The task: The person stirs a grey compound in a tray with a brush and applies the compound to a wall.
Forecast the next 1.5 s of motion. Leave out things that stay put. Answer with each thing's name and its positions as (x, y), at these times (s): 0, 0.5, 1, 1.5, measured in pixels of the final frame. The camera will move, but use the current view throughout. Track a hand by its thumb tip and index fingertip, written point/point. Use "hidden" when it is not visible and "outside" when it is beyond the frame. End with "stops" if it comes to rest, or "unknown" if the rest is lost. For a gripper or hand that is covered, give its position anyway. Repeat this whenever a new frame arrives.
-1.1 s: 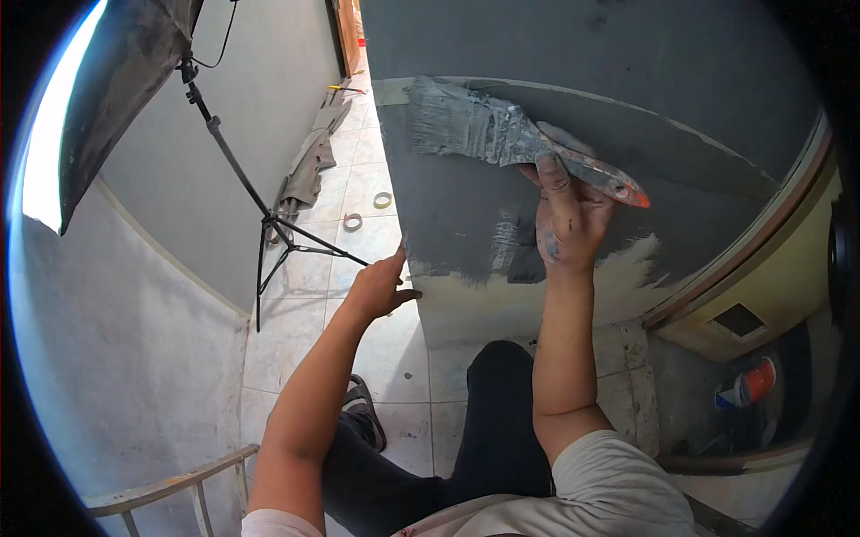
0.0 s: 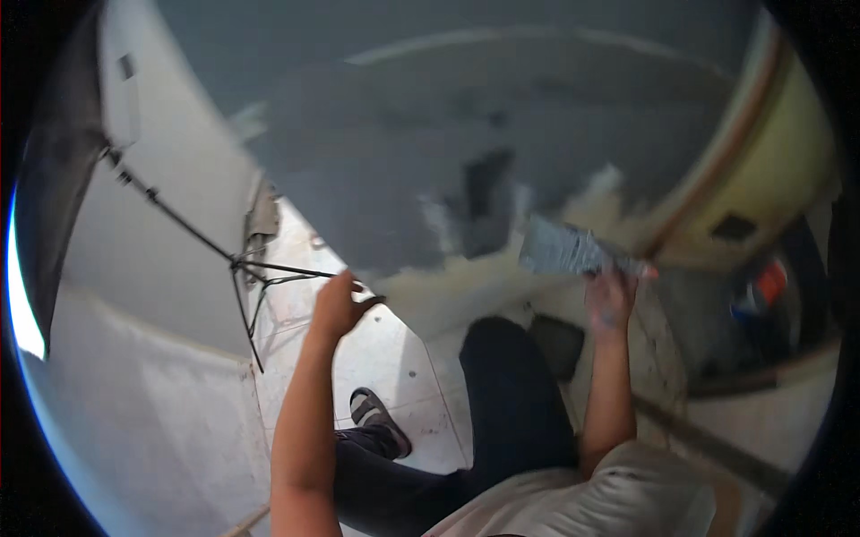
wide paintbrush with orange-tipped handle: (580, 254) (598, 347) (544, 384) (559, 373)
right hand: (605, 269)/(609, 250) (609, 347)/(608, 345) (586, 372)/(586, 371) (585, 254)/(643, 226)

